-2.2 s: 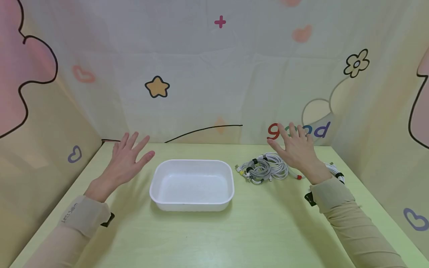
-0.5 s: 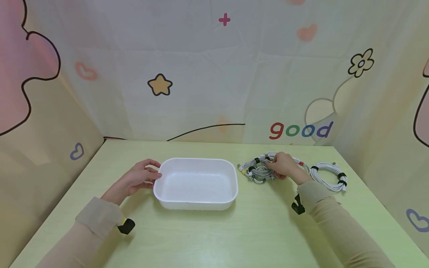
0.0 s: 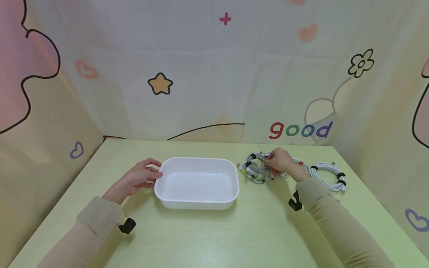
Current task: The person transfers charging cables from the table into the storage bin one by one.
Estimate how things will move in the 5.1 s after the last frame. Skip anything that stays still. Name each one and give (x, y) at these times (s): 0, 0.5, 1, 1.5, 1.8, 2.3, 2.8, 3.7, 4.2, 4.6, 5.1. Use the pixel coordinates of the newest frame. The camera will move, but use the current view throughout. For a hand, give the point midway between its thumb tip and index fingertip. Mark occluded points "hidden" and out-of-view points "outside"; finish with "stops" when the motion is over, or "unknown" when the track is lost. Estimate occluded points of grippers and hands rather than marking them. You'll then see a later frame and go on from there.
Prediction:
gray coiled cable with black straps: (258, 163) (246, 157) (229, 154) (215, 156) (207, 159) (193, 163) (187, 170) (178, 185) stops
right hand: (264, 162) (253, 157) (237, 152) (225, 154) (216, 156) (204, 159) (197, 163) (194, 162) (226, 152) (248, 158) (254, 163)

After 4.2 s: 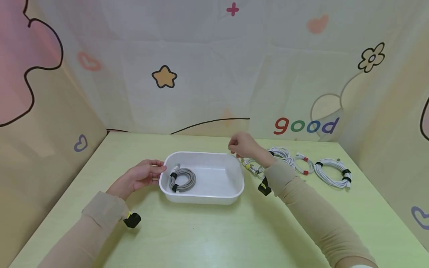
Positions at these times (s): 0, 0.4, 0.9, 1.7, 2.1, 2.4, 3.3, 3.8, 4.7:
small white cable with yellow tie: (253, 165) (253, 165) (254, 165) (257, 164) (259, 159) (261, 155) (261, 152) (251, 152) (226, 155)
right hand: (231, 148) (252, 153) (259, 159) (260, 156) (262, 151) (265, 147) (265, 145) (255, 145) (233, 149)

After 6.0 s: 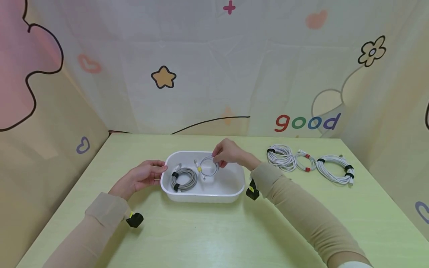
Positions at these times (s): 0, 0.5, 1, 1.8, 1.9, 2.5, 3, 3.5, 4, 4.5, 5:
small white cable with gray ties: (266, 169) (266, 169) (266, 169) (266, 170) (266, 170) (263, 171) (261, 163) (252, 155) (233, 161) (218, 169) (209, 178)
right hand: (215, 158) (218, 157) (244, 147) (264, 163) (264, 162) (260, 162) (260, 155) (252, 148) (235, 153) (219, 161) (210, 167)

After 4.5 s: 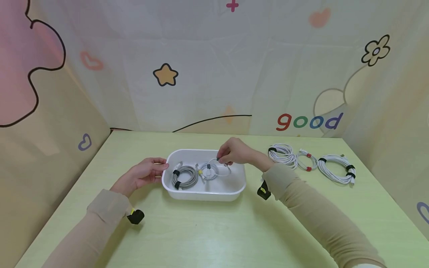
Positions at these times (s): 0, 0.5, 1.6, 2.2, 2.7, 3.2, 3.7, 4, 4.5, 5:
small white cable with gray ties: (219, 167) (210, 176) (208, 185) stops
thick white cable bundle with black strap: (283, 156) (283, 156) (283, 156) (281, 156) (280, 156) (280, 158) (277, 158) (273, 154) (264, 147) (250, 144)
right hand: (221, 159) (211, 166) (237, 144) (285, 153) (285, 154) (286, 155) (282, 153) (279, 148) (269, 142) (255, 138)

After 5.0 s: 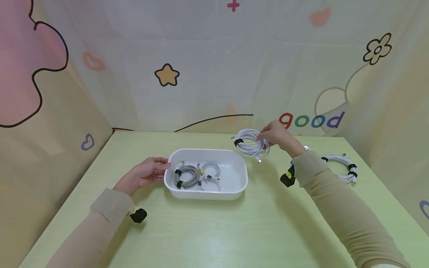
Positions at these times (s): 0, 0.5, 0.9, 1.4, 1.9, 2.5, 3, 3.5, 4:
thick white cable bundle with black strap: (251, 143) (236, 145) (221, 149) (206, 156) (196, 161) (197, 172) stops
small white cable with red ties: (308, 154) (308, 154) (308, 154) (308, 154) (308, 154) (308, 154) (308, 154) (299, 158) (296, 162)
right hand: (257, 137) (242, 139) (229, 143) (215, 148) (206, 152) (238, 135) (294, 145) (306, 157) (304, 159)

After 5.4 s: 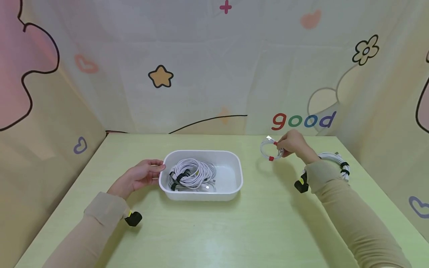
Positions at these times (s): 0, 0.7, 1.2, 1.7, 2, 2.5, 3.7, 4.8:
small white cable with red ties: (271, 149) (252, 149) (233, 159) (223, 180) stops
large white cable loop with black straps: (333, 166) (333, 166) (333, 166) (333, 166) (333, 166) (333, 166) hidden (311, 156)
right hand: (275, 147) (257, 145) (238, 152) (233, 157) (255, 146) (309, 146) unknown

